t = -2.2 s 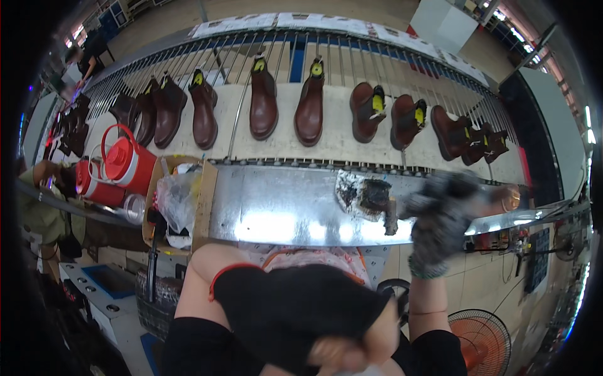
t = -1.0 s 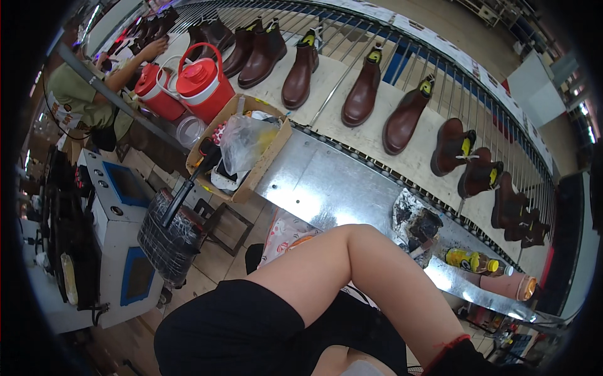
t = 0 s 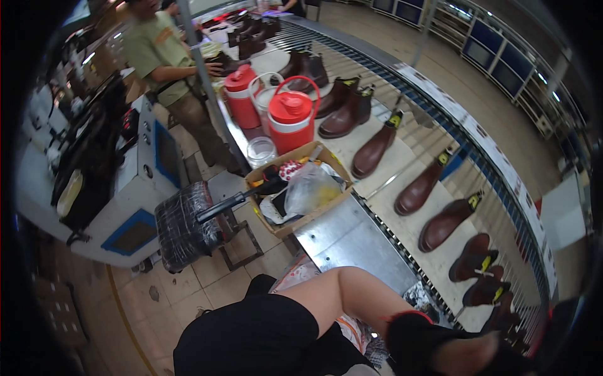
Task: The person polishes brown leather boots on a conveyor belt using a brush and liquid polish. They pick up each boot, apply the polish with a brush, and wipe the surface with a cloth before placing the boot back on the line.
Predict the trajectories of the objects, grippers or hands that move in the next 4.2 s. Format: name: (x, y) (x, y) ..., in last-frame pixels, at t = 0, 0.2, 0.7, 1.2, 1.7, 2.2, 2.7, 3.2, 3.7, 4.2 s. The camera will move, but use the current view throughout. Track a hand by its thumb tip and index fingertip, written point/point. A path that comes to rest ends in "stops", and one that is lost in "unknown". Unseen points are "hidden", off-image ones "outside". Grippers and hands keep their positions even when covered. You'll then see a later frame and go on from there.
brown leather boot: (448, 223) (448, 223) (448, 223) (448, 223) (448, 223) (448, 223) (449, 242) (447, 228) (389, 263) (403, 289)
small polish brush: hidden hidden hidden hidden hidden (391, 310) (398, 309) (392, 304) (400, 306) (413, 325)
left hand: outside outside outside (347, 361)/outside (421, 325)/(434, 330) (450, 231)/(443, 219) (451, 240)/(444, 216) (445, 228)/(441, 223) (366, 273)/(369, 249) (400, 320)/(409, 305)
right hand: (404, 274)/(413, 270) (405, 271)/(414, 267) (404, 276)/(415, 271) (402, 294)/(413, 288) (391, 315)/(405, 308) (383, 308)/(396, 300) (384, 309)/(396, 298) (381, 307)/(390, 301) (384, 308)/(406, 299) (372, 331)/(400, 315)

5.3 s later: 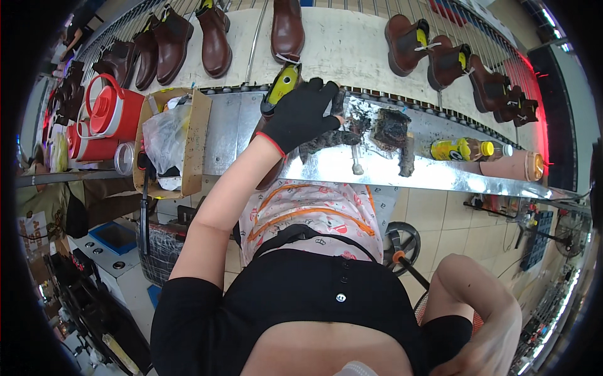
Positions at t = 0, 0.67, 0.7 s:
left hand: (342, 120)/(335, 84) (224, 316)/(260, 294) (207, 306)/(248, 286)
right hand: outside outside/(528, 289) unknown

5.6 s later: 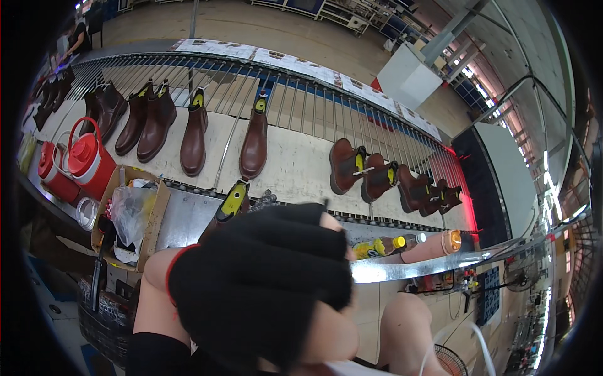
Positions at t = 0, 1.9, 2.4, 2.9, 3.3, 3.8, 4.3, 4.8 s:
left hand: (348, 364)/(333, 349) outside (272, 289)/(279, 268) (262, 231)/(256, 220) (282, 204)/(277, 205) (270, 195)/(268, 195) (286, 242)/(277, 241) (296, 262)/(286, 260)

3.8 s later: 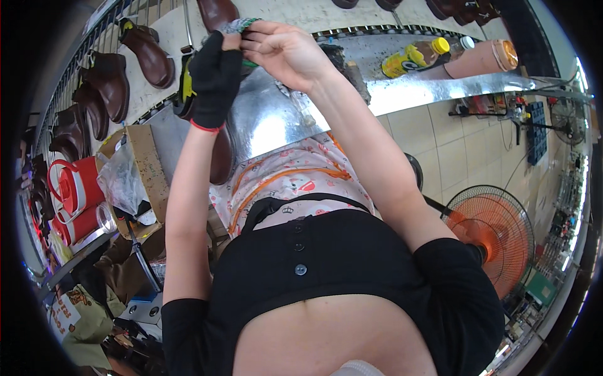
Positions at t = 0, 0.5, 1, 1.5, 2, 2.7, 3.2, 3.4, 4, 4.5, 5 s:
brown leather boot: (209, 127) (209, 127) (209, 127) (209, 127) (209, 127) (209, 127) (211, 117) (213, 118) (212, 104) (221, 106) (222, 105)
small polish brush: (301, 107) hidden hidden hidden (296, 88) (333, 100) (335, 101) (338, 104) (318, 83) (257, 59) (255, 58)
left hand: (235, 38)/(235, 40) (285, 84)/(272, 89) (309, 105)/(295, 107) (306, 122)/(295, 99) (328, 307)/(331, 291) (154, 80)/(176, 66) (174, 43)/(207, 48) (182, 42)/(213, 59) (115, 108)/(168, 104) (120, 110)/(182, 108) (123, 110)/(182, 107)
right hand: (250, 56)/(230, 26) (265, 51)/(259, 37) (244, 26)/(234, 21) (254, 122)/(248, 104) (288, 120)/(279, 97) (315, 123)/(339, 90) (335, 119)/(344, 99) (341, 115)/(344, 101) (331, 109)/(323, 101) (271, 111)/(262, 82) (272, 97)/(260, 78)

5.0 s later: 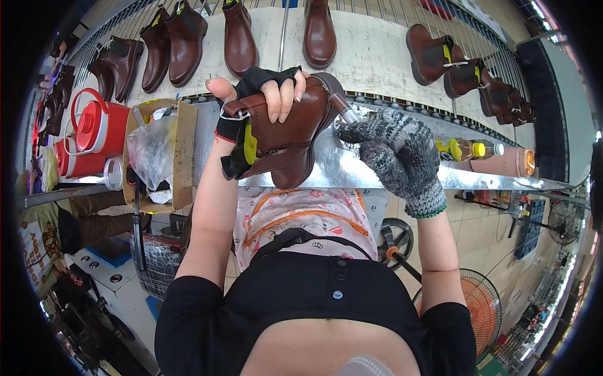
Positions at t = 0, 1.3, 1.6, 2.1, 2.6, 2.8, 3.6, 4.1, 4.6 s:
brown leather boot: (285, 130) (263, 116) (252, 114) (245, 114) (251, 111) (263, 110) (265, 125) (276, 146) (295, 156)
small polish brush: (345, 111) (307, 109) (293, 123) (294, 135) (321, 155) (328, 154) (353, 152) (349, 146) (337, 157)
left hand: (203, 90)/(265, 122) (184, 75)/(231, 92) (177, 78)/(216, 86) (180, 76)/(208, 71) (193, 62)/(211, 53) (212, 56)/(223, 51) (222, 92)/(196, 87) (251, 156)/(208, 130) (283, 191)/(261, 158)
right hand: (352, 155)/(347, 133) (318, 146)/(307, 130) (310, 147)/(293, 141) (313, 146)/(300, 147) (330, 162)/(324, 156) (360, 142)/(334, 151) (367, 145)/(374, 134) (351, 150)/(361, 139) (350, 170)/(338, 165)

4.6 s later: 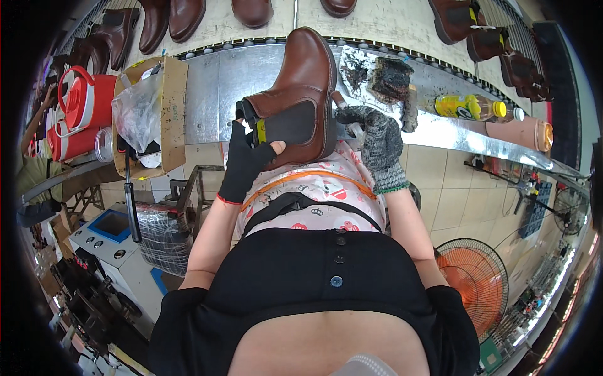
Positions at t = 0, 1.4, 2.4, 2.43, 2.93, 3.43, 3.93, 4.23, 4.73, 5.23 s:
brown leather boot: (295, 105) (315, 93) outside outside outside stops
brown leather boot: (253, 11) (253, 11) (253, 11) (253, 11) outside (323, 5) (262, 88) (269, 87) (272, 75) (284, 76)
small polish brush: (342, 104) (377, 147) (378, 121) (378, 120) (375, 133) (377, 125) (383, 119) (400, 122) (391, 117) (407, 103)
left hand: (281, 143)/(256, 109) (283, 107)/(294, 100) outside outside outside outside (276, 87)/(256, 65) (217, 12)/(255, 9) (194, 11)/(254, 28) (159, 69)/(251, 70)
right hand: (357, 119)/(343, 114) (384, 184)/(377, 170) (363, 128)/(370, 120) (363, 129)/(370, 121) (361, 138)/(370, 122) (364, 132)/(371, 122) (367, 127)/(371, 118) (383, 132)/(400, 120) (386, 130)/(388, 115) (411, 137)/(405, 128)

